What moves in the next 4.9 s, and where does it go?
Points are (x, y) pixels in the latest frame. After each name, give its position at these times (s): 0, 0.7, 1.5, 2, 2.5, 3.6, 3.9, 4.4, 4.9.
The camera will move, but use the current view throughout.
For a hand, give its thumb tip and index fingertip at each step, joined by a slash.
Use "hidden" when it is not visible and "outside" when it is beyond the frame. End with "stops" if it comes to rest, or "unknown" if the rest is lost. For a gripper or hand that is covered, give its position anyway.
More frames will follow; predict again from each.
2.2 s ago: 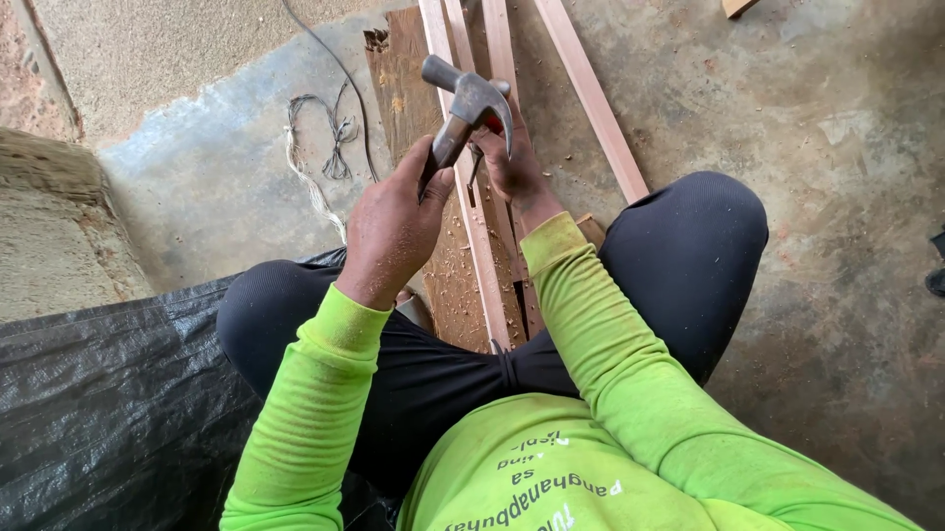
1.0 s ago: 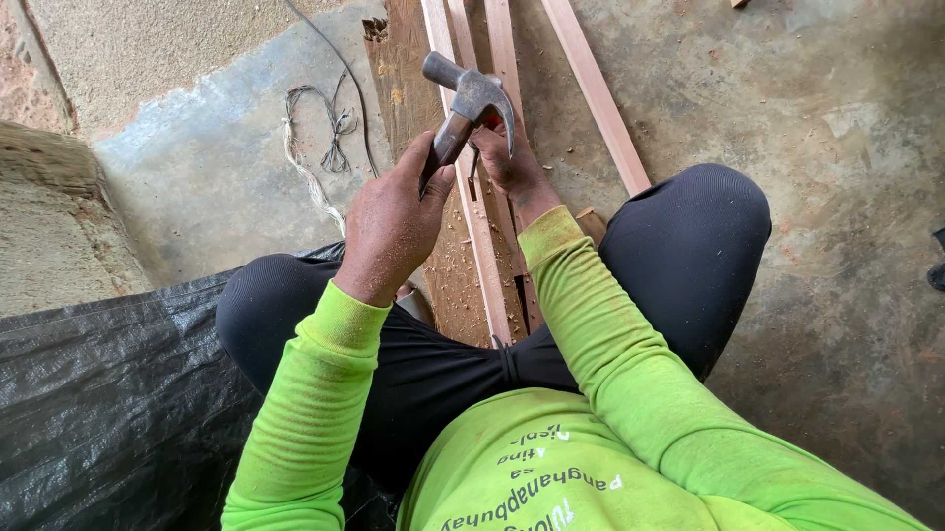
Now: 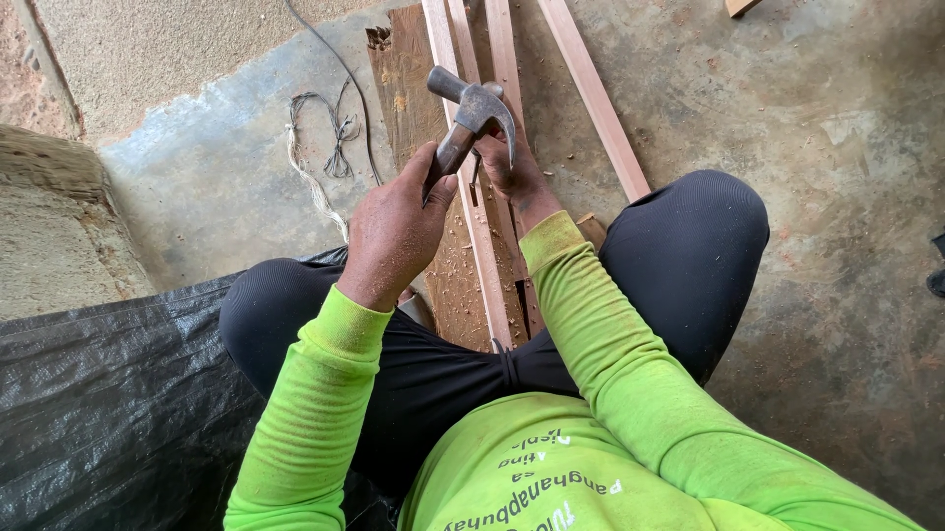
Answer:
claw hammer with dark handle: (459, 137) (463, 131) (467, 143) (464, 137) (466, 145) (452, 141) (446, 135) (452, 146) (441, 143)
chisel with red-orange handle: (483, 148) (484, 145) (487, 155) (488, 145) (487, 152) (468, 161) (469, 159) (469, 165) (480, 155)
right hand: (467, 133)/(472, 97) (460, 140)/(459, 127) (464, 148)/(464, 144) (467, 136)/(462, 128) (459, 150)/(460, 138) (437, 138)/(447, 139) (437, 126)/(444, 131) (439, 129)/(448, 130) (460, 122)/(468, 128)

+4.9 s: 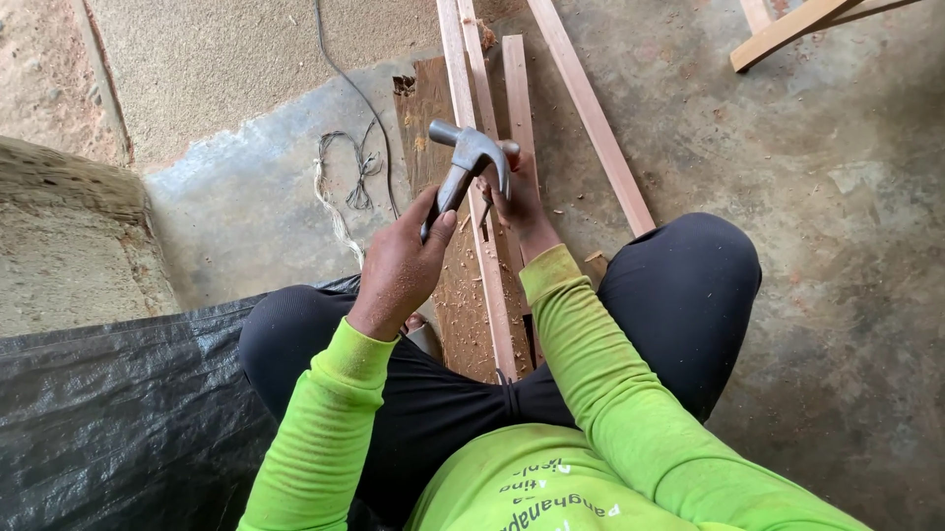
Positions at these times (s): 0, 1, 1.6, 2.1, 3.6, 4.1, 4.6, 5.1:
claw hammer with dark handle: (458, 177) (471, 177) (479, 169) (478, 176) (477, 175) (476, 177) (474, 178) (466, 168)
left hand: (452, 217)/(437, 188) (464, 217)/(449, 182) (475, 210)/(452, 162) (474, 213)/(453, 175) (471, 212)/(455, 176) (471, 215)/(455, 178) (469, 217)/(453, 176) (463, 210)/(442, 166)
right hand: (476, 158)/(484, 164) (479, 158)/(479, 159) (461, 167)/(469, 175) (463, 164)/(469, 169) (469, 163)/(474, 172) (466, 169)/(473, 166) (463, 176)/(470, 174) (463, 167)/(469, 171)

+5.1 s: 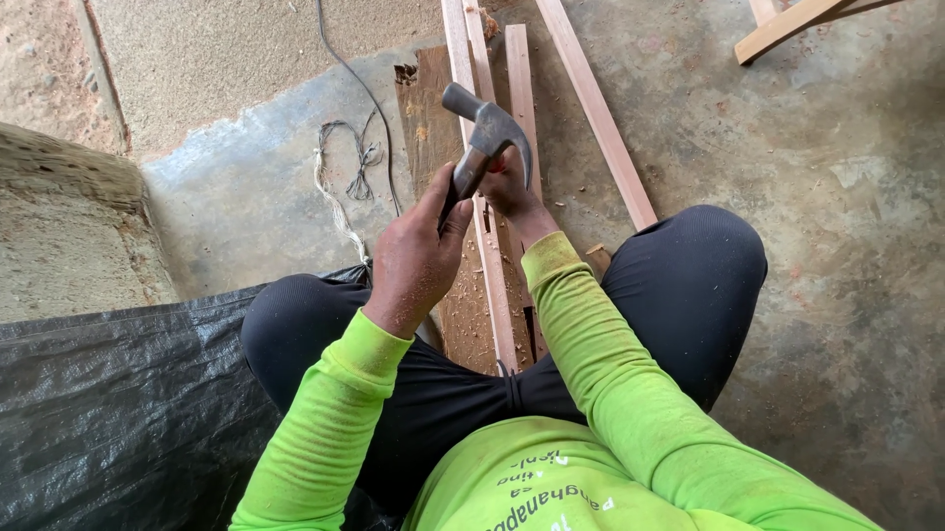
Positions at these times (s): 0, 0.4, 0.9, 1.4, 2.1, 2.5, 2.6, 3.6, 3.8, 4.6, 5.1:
right hand: (467, 161)/(473, 165) (467, 161)/(473, 164) (485, 150)/(493, 159) (471, 162)/(478, 173) (470, 165)/(480, 177) (471, 170)/(481, 180) (473, 174)/(483, 183) (469, 166)/(477, 172) (471, 162)/(479, 166) (473, 164)/(478, 175) (453, 181)/(461, 182)

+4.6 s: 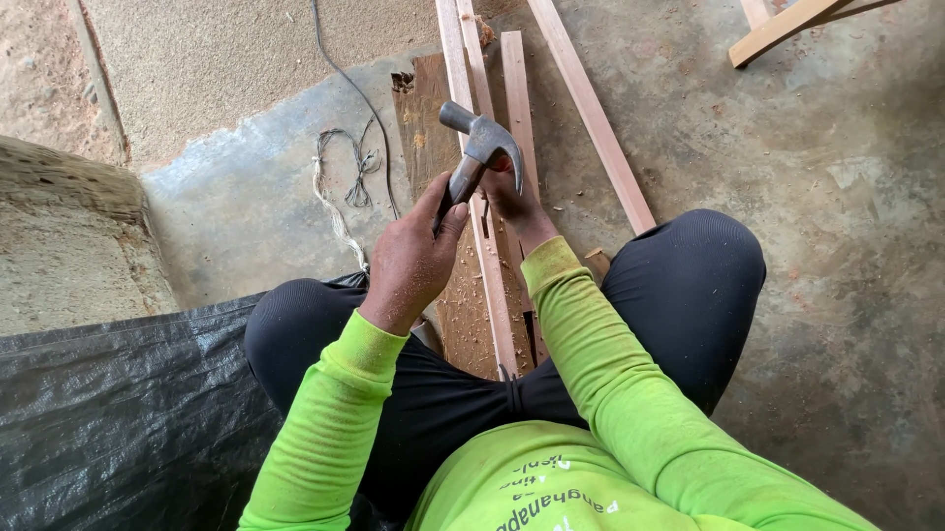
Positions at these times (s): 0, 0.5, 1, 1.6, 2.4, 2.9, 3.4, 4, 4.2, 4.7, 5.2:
claw hammer with dark handle: (470, 170) (469, 175) (458, 156) (471, 179) (478, 185) (479, 183) (478, 182) (482, 187) (489, 189) (493, 174) (485, 186)
chisel with red-orange handle: (498, 173) (489, 171) (481, 170) (486, 181) (493, 193) (497, 190) (498, 192) (496, 196) (501, 194) (499, 186) (493, 191)
left hand: (465, 210)/(446, 171) (464, 214)/(445, 173) (458, 198)/(432, 153) (468, 215)/(449, 179) (472, 222)/(455, 187) (473, 220)/(457, 184) (471, 220)/(455, 184) (475, 222)/(460, 188) (482, 225)/(465, 188) (486, 215)/(464, 170) (480, 222)/(463, 182)
right hand: (469, 167)/(474, 178) (449, 184)/(458, 185) (447, 172)/(451, 180) (459, 171)/(462, 171) (480, 166)/(486, 181) (471, 172)/(475, 176) (486, 164)/(494, 181) (485, 168)/(493, 184) (483, 171)/(487, 182) (472, 178)/(477, 179) (468, 176)/(471, 184)

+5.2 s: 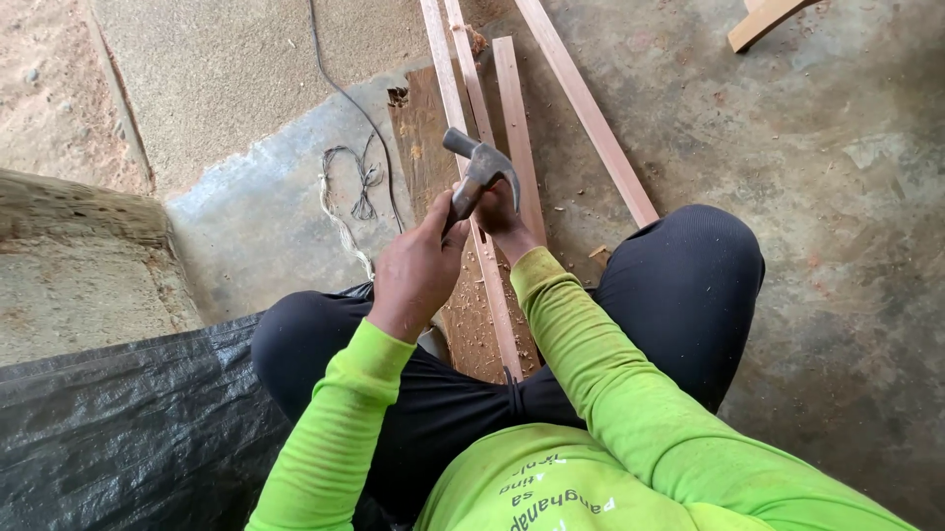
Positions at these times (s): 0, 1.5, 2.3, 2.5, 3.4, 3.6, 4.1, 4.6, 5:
claw hammer with dark handle: (470, 190) (438, 180) (454, 192) (451, 190) (467, 179) (462, 190) (456, 194) (446, 187) (447, 184)
chisel with red-orange handle: (487, 193) (481, 181) (491, 180) (488, 186) (490, 186) (487, 194) (479, 212) (481, 204) (484, 185)
left hand: (466, 226)/(449, 188) (441, 219)/(415, 183) (452, 224)/(440, 197) (449, 223)/(436, 194) (463, 219)/(443, 176) (460, 223)/(440, 189) (453, 226)/(435, 195) (443, 222)/(427, 192) (445, 221)/(427, 188)
right hand: (461, 180)/(465, 188) (455, 177)/(459, 185) (475, 150)/(484, 161) (479, 162)/(488, 155) (462, 171)/(469, 172) (464, 167)/(466, 176) (470, 164)/(464, 167) (462, 169)/(464, 180) (462, 154)/(465, 148)

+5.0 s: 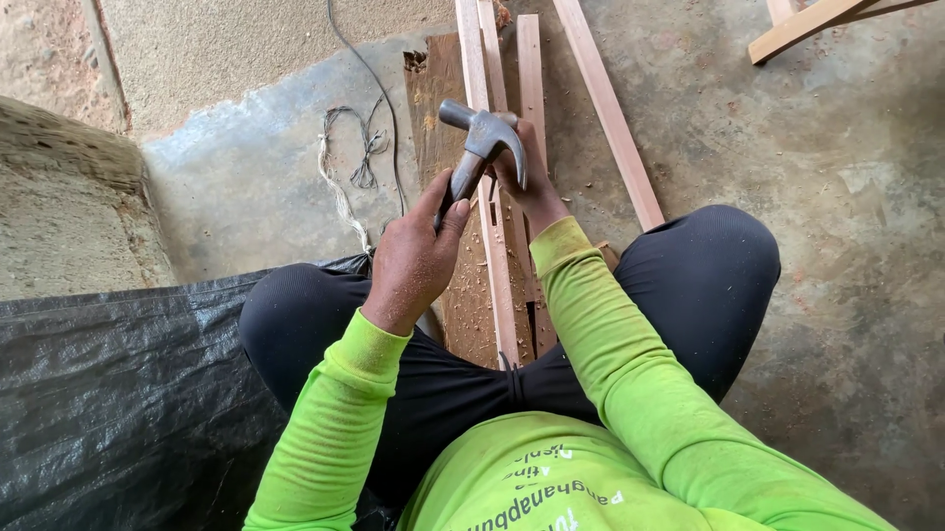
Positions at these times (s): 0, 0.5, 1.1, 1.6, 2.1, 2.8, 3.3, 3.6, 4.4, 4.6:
claw hammer with dark handle: (470, 167) (465, 163) (465, 161) (455, 152) (459, 159) (460, 167) (463, 166) (460, 163) stops
chisel with red-orange handle: (496, 171) (496, 167) (499, 169) (492, 145) (491, 150) (484, 167) (485, 168) (480, 172) (483, 168) (482, 164)
right hand: (478, 136)/(480, 130) (476, 146)/(477, 124) (491, 144)/(495, 124) (462, 146)/(472, 147) (452, 146)/(465, 151) (456, 172)/(461, 169) (461, 171)/(464, 170) (457, 178)/(470, 174) (455, 174)/(458, 165) (453, 172)/(453, 166)

